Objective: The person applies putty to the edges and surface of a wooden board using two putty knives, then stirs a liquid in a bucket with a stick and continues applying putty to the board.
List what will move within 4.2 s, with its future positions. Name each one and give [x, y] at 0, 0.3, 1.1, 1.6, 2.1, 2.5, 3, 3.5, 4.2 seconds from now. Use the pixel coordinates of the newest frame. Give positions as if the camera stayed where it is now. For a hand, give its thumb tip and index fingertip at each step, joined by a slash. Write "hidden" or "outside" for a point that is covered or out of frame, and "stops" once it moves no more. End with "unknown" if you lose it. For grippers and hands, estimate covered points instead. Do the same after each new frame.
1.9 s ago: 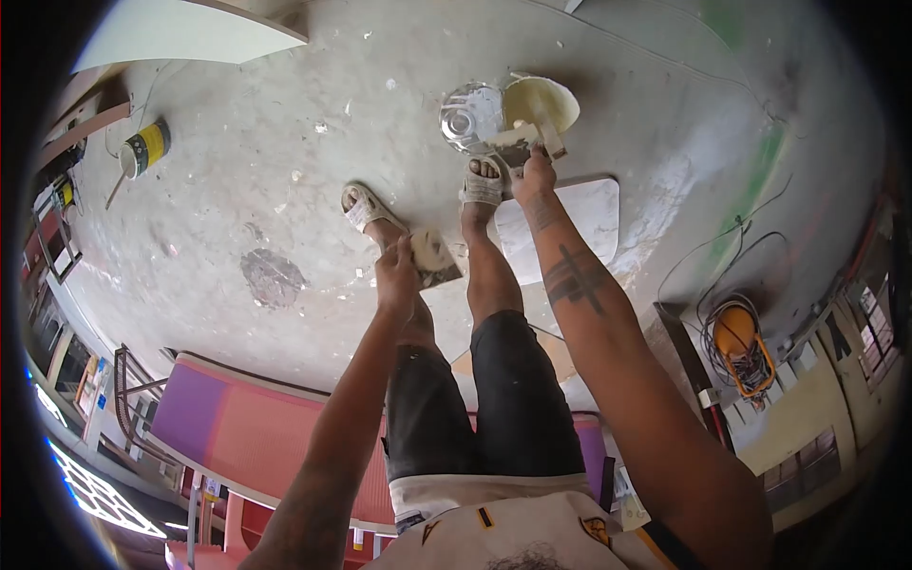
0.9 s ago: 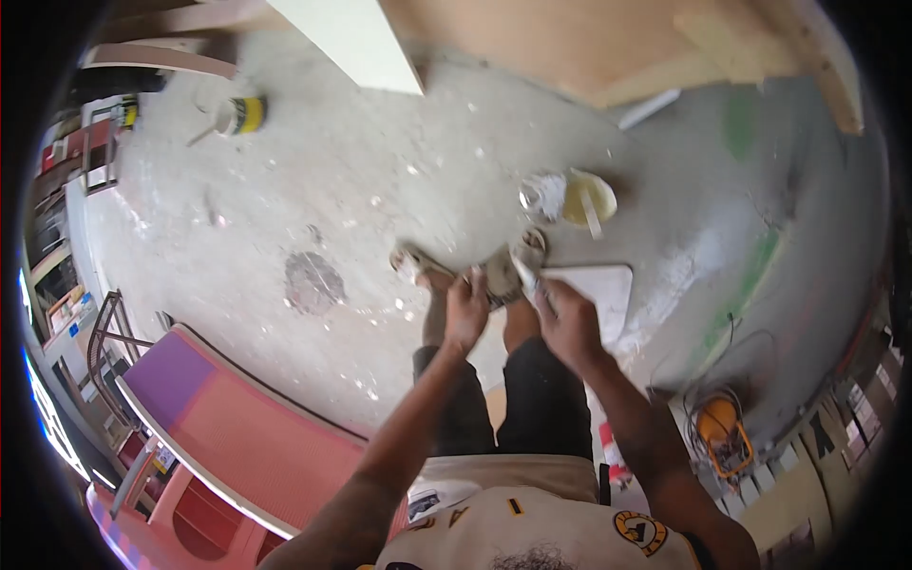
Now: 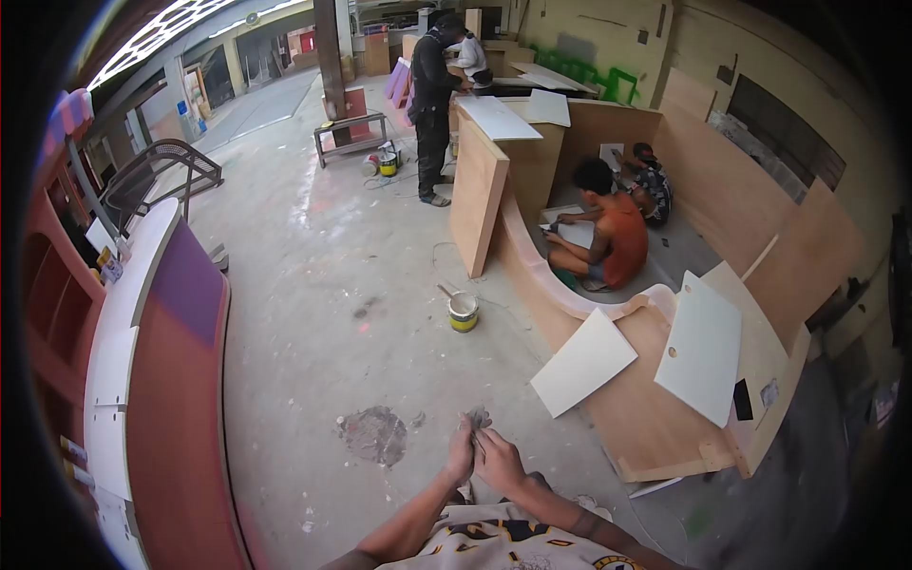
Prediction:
metal putty scraper blade: [476, 420] [451, 383] [429, 279] [416, 267] [433, 262] [417, 247] [413, 242] [418, 245] [414, 229]
metal putty scraper blade: hidden hidden [433, 268] [425, 258] [463, 223] [443, 268] [455, 222] [443, 228] [428, 251]
left hand: [459, 416]/[487, 420] [439, 383]/[461, 388] [424, 281]/[436, 282] [414, 263]/[417, 261] [419, 250]/[433, 254] [404, 237]/[418, 242] [394, 236]/[405, 241] [404, 236]/[408, 245] [411, 217]/[410, 227]
right hand: [478, 446]/[475, 432] [455, 400]/[450, 388] [437, 275]/[434, 268] [428, 259]/[429, 264] [468, 208]/[462, 224] [433, 246]/[426, 260] [460, 222]/[468, 221] [447, 238]/[452, 222] [428, 256]/[438, 245]

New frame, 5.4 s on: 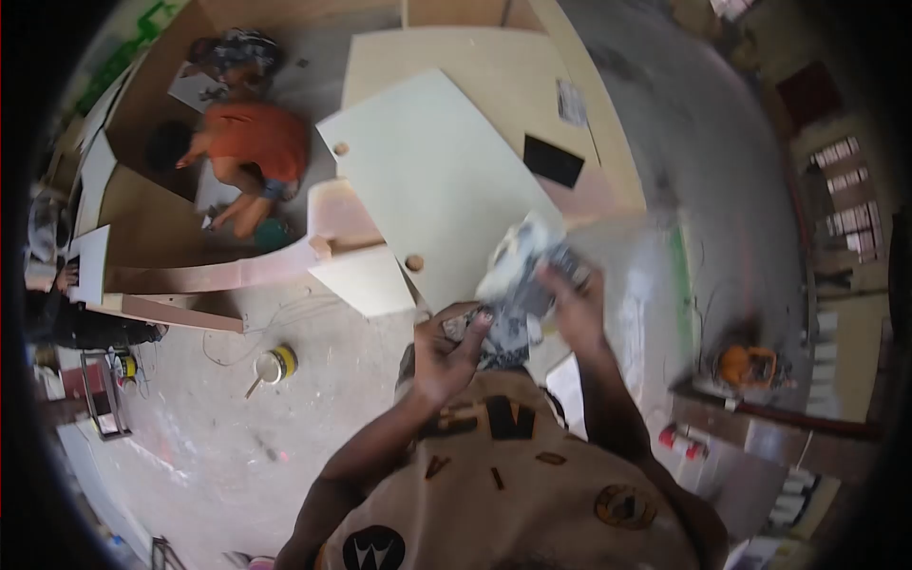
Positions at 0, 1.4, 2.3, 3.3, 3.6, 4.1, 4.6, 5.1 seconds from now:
metal putty scraper blade: [499, 333] [622, 265] [661, 220] [579, 274] [537, 311] [528, 309] [529, 311] [516, 306]
metal putty scraper blade: [533, 266] [659, 282] [673, 254] [602, 304] [556, 338] [543, 326] [542, 337] [539, 336]
wooden stirring stick: hidden [554, 313] [554, 313] [554, 313] [554, 313] [546, 303] [544, 317] [532, 317]
left hand: [485, 313]/[487, 309] [616, 250]/[619, 253] [662, 207]/[656, 212] [572, 266]/[573, 279] [529, 296]/[533, 304] [523, 297]/[524, 304] [523, 299]/[526, 306] [511, 296]/[513, 302]
right hand: [539, 266]/[537, 257] [669, 281]/[664, 283] [673, 258]/[673, 251] [609, 303]/[607, 300] [564, 320]/[562, 328] [545, 306]/[545, 311] [540, 320]/[541, 324] [533, 316]/[530, 322]

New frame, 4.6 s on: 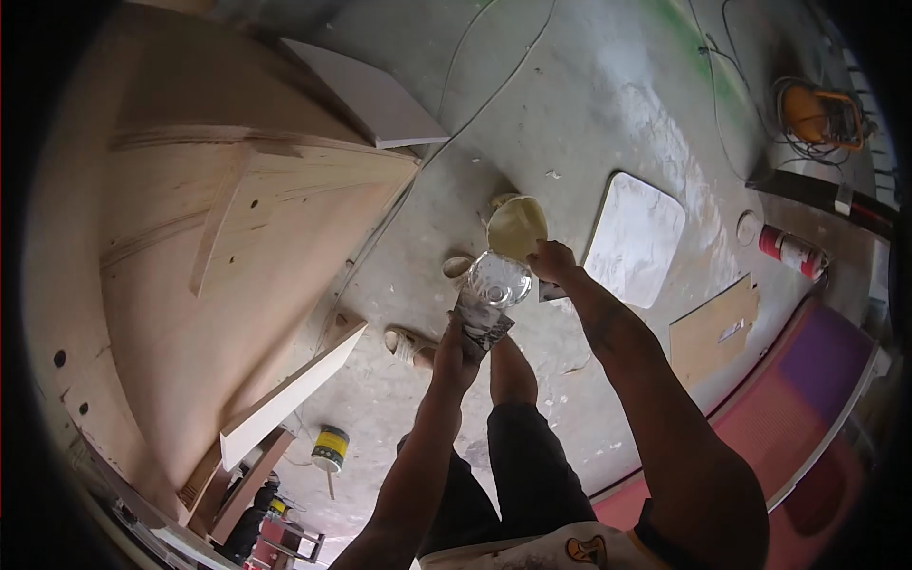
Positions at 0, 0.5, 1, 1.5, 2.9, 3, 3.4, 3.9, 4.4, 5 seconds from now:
metal putty scraper blade: [482, 321] [458, 311] [464, 270] [488, 238] hidden hidden hidden outside hidden outside
metal putty scraper blade: [551, 288] [546, 286] [572, 324] [594, 395] outside outside hidden hidden hidden hidden
wooden stirring stick: [537, 241] [516, 249] [528, 255] [537, 283] hidden hidden [504, 234] [504, 234] [504, 234] hidden
left hand: [452, 315]/[473, 306] [433, 309]/[450, 302] [448, 267]/[453, 263] [478, 235]/[489, 234] unknown
right hand: [529, 257]/[538, 253] [515, 254]/[518, 264] [548, 276]/[546, 286] [569, 341]/[568, 314] outside outside unknown

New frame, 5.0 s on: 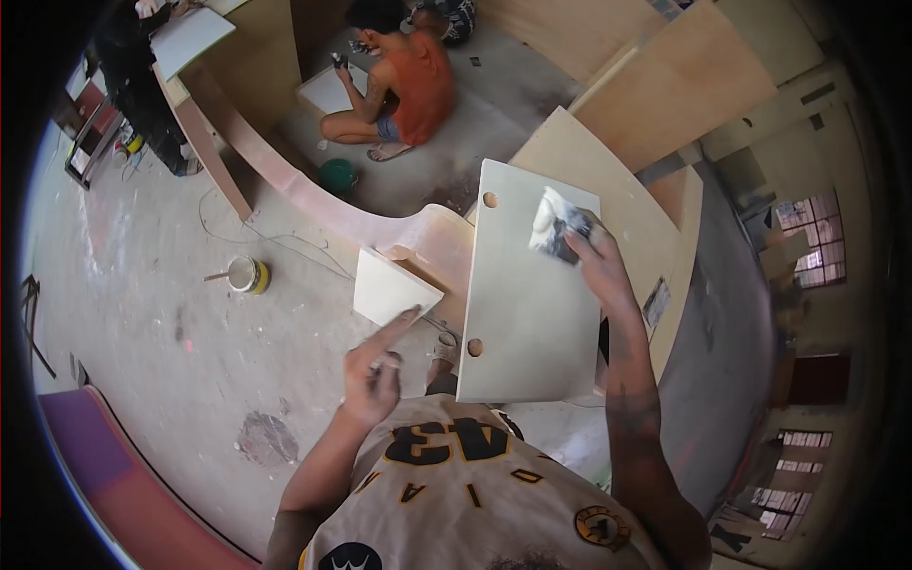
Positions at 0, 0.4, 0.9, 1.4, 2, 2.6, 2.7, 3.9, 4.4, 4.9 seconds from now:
metal putty scraper blade: [430, 323] [385, 341] [395, 343] [389, 334] [395, 340] [401, 338] [400, 338] [392, 340] [374, 340] [374, 347]
metal putty scraper blade: [560, 228] [524, 186] [523, 186] [522, 186] [528, 188] [534, 188] [538, 188] [521, 187] [530, 187] [523, 189]
left hand: [410, 361]/[412, 326] [369, 361]/[375, 332] [385, 368]/[389, 336] [375, 355]/[380, 328] [380, 358]/[386, 334] [389, 355]/[395, 333] [386, 354]/[394, 331] [378, 353]/[383, 331] [357, 355]/[366, 336] [357, 361]/[365, 338]
right hand: [570, 236]/[563, 212] [540, 194]/[533, 183] [540, 190]/[531, 181] [539, 194]/[531, 182] [543, 195]/[536, 180] [551, 192]/[544, 177] [560, 195]/[554, 183] [539, 197]/[533, 185] [544, 194]/[540, 179] [541, 197]/[531, 184]

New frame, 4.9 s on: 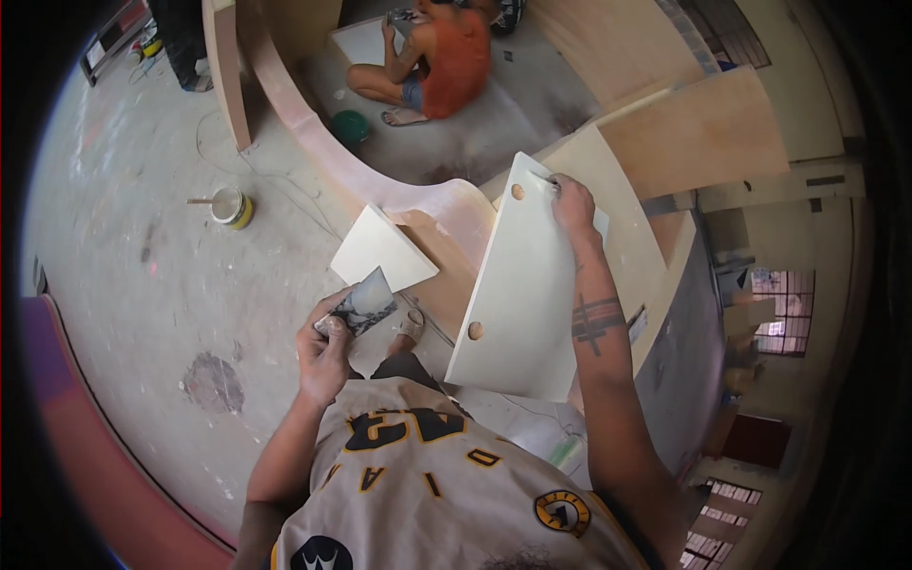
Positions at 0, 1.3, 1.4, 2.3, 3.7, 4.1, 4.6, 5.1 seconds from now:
metal putty scraper blade: [362, 304] [395, 392] [399, 411] [513, 445] [527, 226] [480, 202] [446, 239] [430, 232]
metal putty scraper blade: [544, 181] [504, 348] [501, 364] [542, 502] [570, 369] [621, 254] [595, 190] [597, 191]
left hand: [341, 315]/[353, 293] [368, 392]/[385, 377] [371, 414]/[388, 396] [507, 430]/[525, 431] [519, 194]/[524, 204] [469, 172]/[486, 183] [419, 213]/[441, 221] [401, 208]/[424, 214]
right hand: [561, 194]/[553, 179] [527, 361]/[515, 347] [522, 376]/[512, 363] [526, 508]/[544, 506] [581, 374]/[574, 371] [624, 262]/[625, 252] [598, 202]/[599, 193] [603, 202]/[602, 195]

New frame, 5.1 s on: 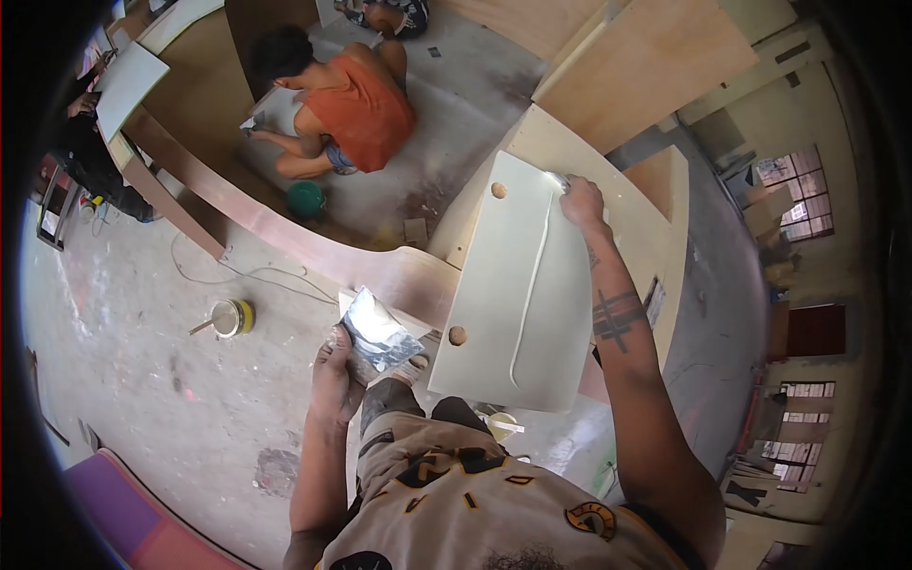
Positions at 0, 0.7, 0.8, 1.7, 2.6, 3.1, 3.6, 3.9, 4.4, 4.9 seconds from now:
metal putty scraper blade: [378, 335] [372, 344] [374, 347] [431, 425] [476, 466] [529, 455] [556, 408] [494, 379] [392, 325] [381, 312]
metal putty scraper blade: [557, 184] [548, 183] [546, 194] [520, 332] [578, 435] [566, 448] [589, 421] [600, 252] [569, 206] [573, 200]
left hand: [338, 327]/[366, 317] [331, 337]/[358, 329] [336, 342]/[361, 332] [394, 414]/[418, 403] [454, 450]/[476, 441] [510, 436]/[526, 419] [529, 445]/[565, 419] [452, 397]/[458, 366] [382, 344]/[385, 316] [369, 331]/[374, 302]
right hand: [567, 194]/[565, 185] [564, 196]/[555, 183] [564, 205]/[552, 192] [549, 342]/[529, 326] [585, 446]/[580, 435] [573, 459]/[577, 442] [608, 418]/[596, 400] [606, 266]/[604, 248] [586, 220]/[576, 200] [589, 214]/[578, 195]

